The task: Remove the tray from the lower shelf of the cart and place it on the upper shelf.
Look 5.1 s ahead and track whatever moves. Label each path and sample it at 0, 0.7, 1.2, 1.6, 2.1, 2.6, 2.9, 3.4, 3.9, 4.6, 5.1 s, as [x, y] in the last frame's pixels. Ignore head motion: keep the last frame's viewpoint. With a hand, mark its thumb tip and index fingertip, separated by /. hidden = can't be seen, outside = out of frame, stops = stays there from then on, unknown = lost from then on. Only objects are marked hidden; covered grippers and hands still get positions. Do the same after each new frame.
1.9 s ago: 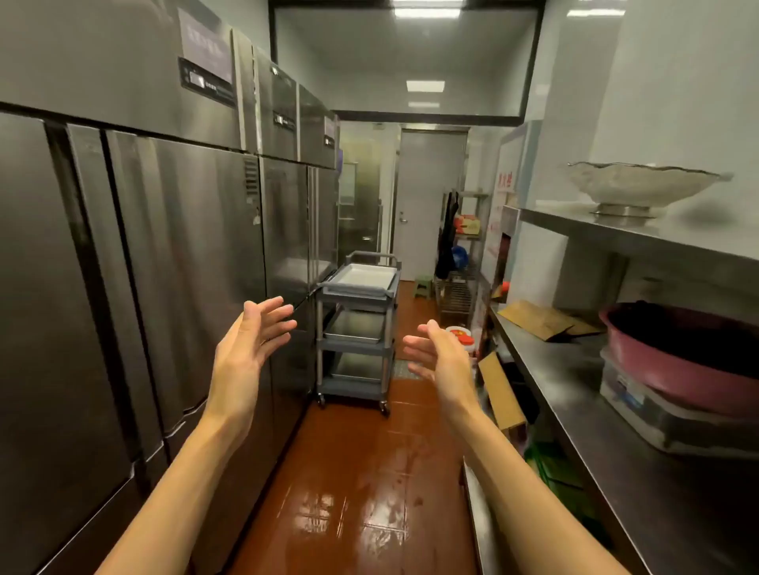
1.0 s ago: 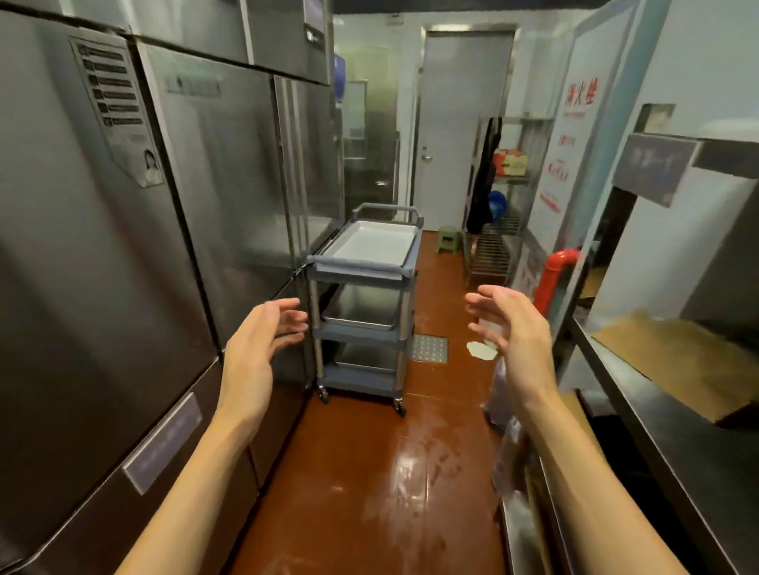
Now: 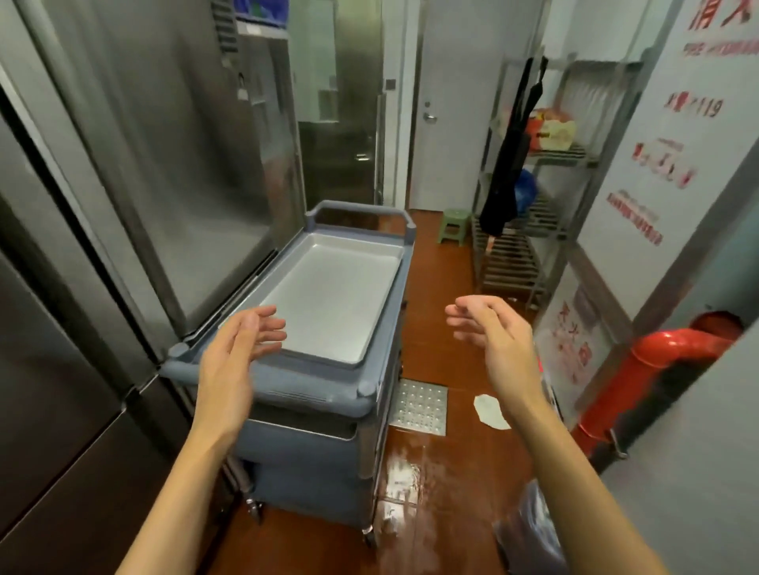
silver metal tray: [302, 422] [302, 422] [302, 422] [302, 422] [302, 422] [302, 422] [353, 371] [350, 375] [359, 374] [405, 334] [431, 302]
left hand: [256, 314]/[281, 312] [330, 218]/[338, 221] [344, 222]/[347, 224] [390, 252]/[388, 260] [410, 290]/[408, 297] [403, 342]/[403, 349] [377, 384]/[360, 386] [370, 388]/[359, 390] [377, 396]/[366, 393] [422, 351]/[409, 348] [444, 300]/[418, 308]
right hand: [470, 303]/[453, 304] [418, 197]/[412, 203] [389, 193]/[384, 198] [392, 207]/[387, 213] [405, 247]/[401, 252] [412, 323]/[406, 325] [388, 346]/[373, 343] [376, 356]/[369, 354] [387, 354]/[379, 355] [424, 315]/[413, 310] [440, 278]/[425, 274]

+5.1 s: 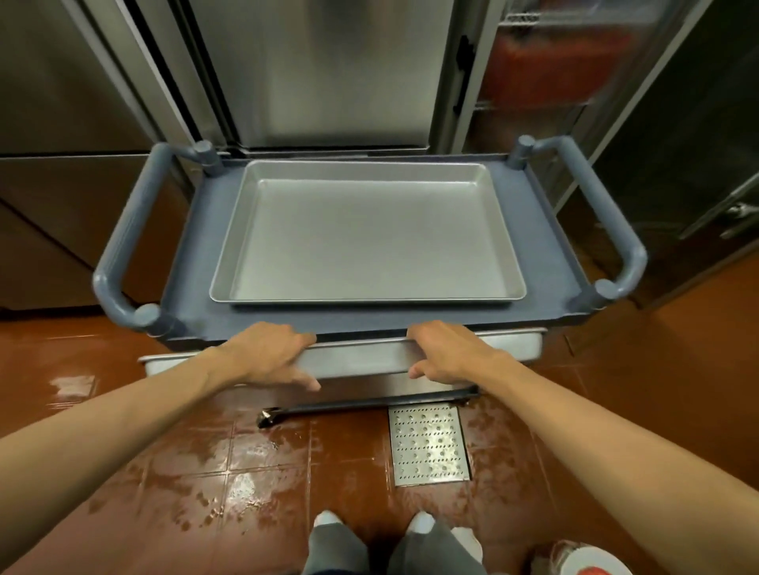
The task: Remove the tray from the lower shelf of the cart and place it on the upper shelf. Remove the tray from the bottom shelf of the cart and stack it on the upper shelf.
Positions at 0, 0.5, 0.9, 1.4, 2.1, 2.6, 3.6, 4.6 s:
silver metal tray: [350, 370] [346, 329] [327, 168] [364, 189] [367, 223] [370, 219] [368, 239] [368, 239]
left hand: [321, 386]/[303, 346] [282, 351]/[236, 299] [206, 186]/[178, 127] [310, 234]/[289, 193] [306, 295]/[302, 289] [324, 298]/[316, 294] [348, 360]/[349, 350] [352, 402]/[354, 387]
right hand: [405, 371]/[412, 341] [437, 315]/[451, 273] [507, 141]/[502, 120] [420, 224]/[444, 200] [417, 299]/[414, 287] [422, 290]/[424, 285] [403, 365]/[397, 354] [389, 397]/[387, 385]

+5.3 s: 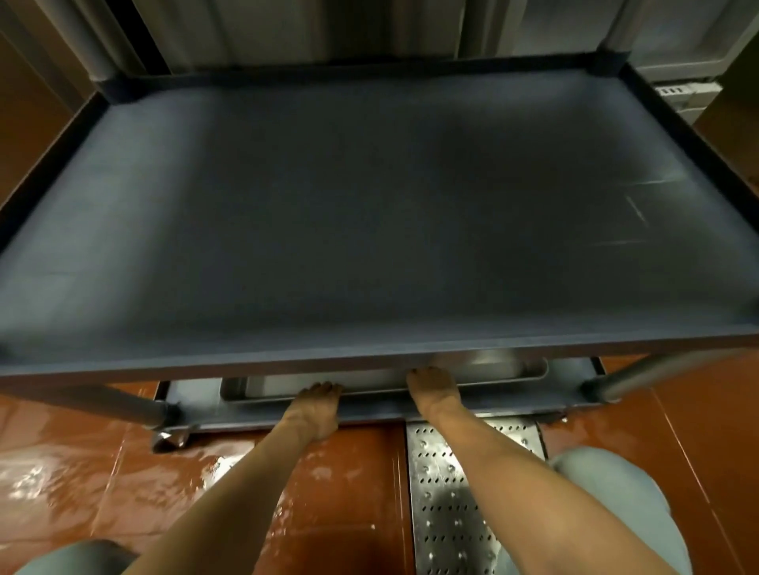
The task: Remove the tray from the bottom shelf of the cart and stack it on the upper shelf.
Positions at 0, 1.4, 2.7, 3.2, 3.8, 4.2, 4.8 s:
silver metal tray: [382, 379] [301, 494] hidden hidden hidden outside outside
left hand: [332, 409]/[340, 379] outside/[119, 489] unknown
right hand: [426, 393]/[421, 381] outside/[479, 533] unknown

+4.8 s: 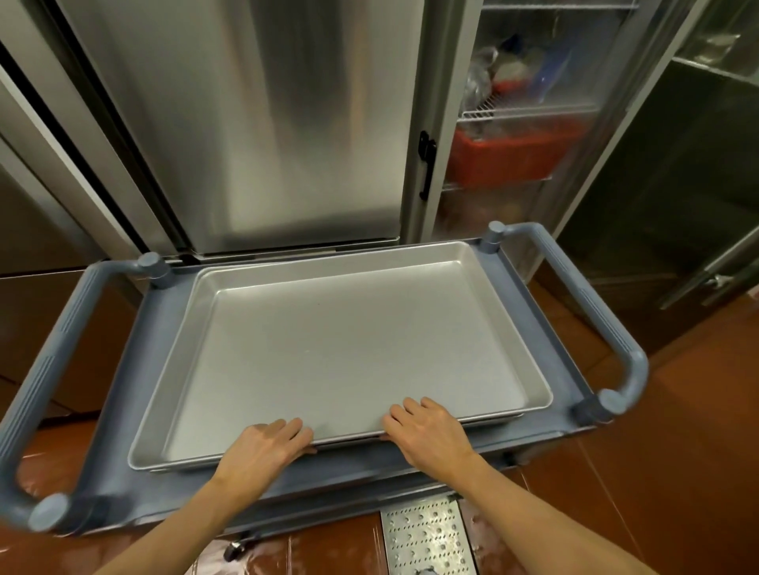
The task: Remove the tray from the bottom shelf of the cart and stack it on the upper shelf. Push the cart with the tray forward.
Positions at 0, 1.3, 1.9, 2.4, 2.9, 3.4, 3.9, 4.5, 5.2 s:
gray three-shelf utility cart: [338, 391] [338, 391] [338, 391] [338, 391] [338, 391] [338, 391] [338, 391] [320, 385] [304, 396]
silver metal tray: [342, 352] [328, 354] [315, 356] [315, 356] [315, 356] [315, 356] [315, 356] [311, 361] [294, 373]
left hand: [315, 434]/[294, 446] [317, 444]/[289, 446] [468, 281]/[475, 286] [555, 184]/[574, 186] [536, 181]/[542, 180] [590, 243]/[590, 236] [577, 264]/[572, 265] [593, 274]/[567, 297] [582, 311]/[565, 324]
right hand: [394, 433]/[396, 428] [377, 428]/[391, 427] [492, 301]/[475, 308] [618, 194]/[595, 201] [578, 159]/[562, 168] [579, 179]/[572, 191] [545, 204]/[538, 216] [590, 282]/[559, 294] [571, 291]/[547, 296]

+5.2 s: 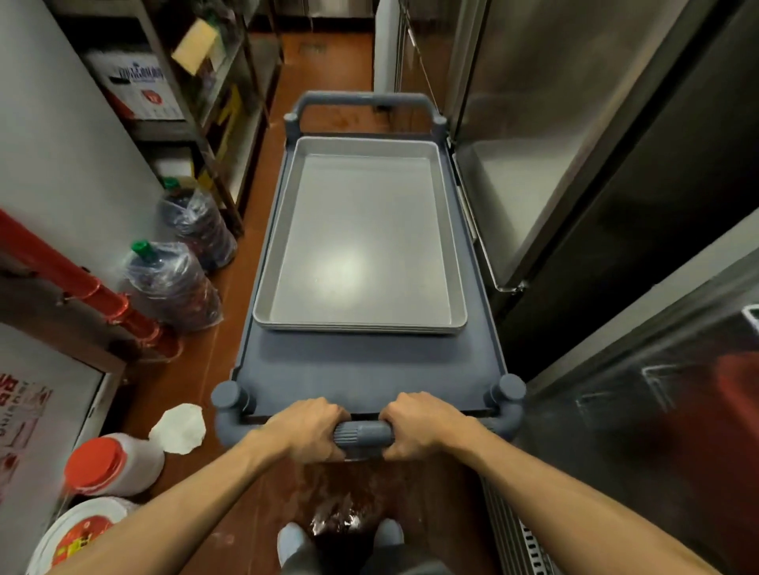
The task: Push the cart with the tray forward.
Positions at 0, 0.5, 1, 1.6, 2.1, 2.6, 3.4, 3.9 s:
gray three-shelf utility cart: [368, 267] [366, 239] [363, 212] [363, 167] [357, 143] [357, 116] [357, 108] [357, 100]
silver metal tray: [364, 231] [363, 203] [360, 171] [358, 126] [355, 98] [354, 75] [355, 64] [355, 60]
left hand: [348, 457]/[340, 433] [363, 328]/[331, 354] [347, 252]/[328, 275] [341, 169]/[322, 184] [342, 121]/[327, 135] [343, 81]/[331, 94] [351, 69]/[339, 76] [352, 63]/[343, 77]
right hand: [380, 454]/[390, 433] [370, 332]/[394, 342] [378, 251]/[397, 268] [365, 168]/[382, 184] [364, 116]/[376, 126] [362, 82]/[372, 94] [370, 67]/[380, 75] [371, 68]/[381, 74]

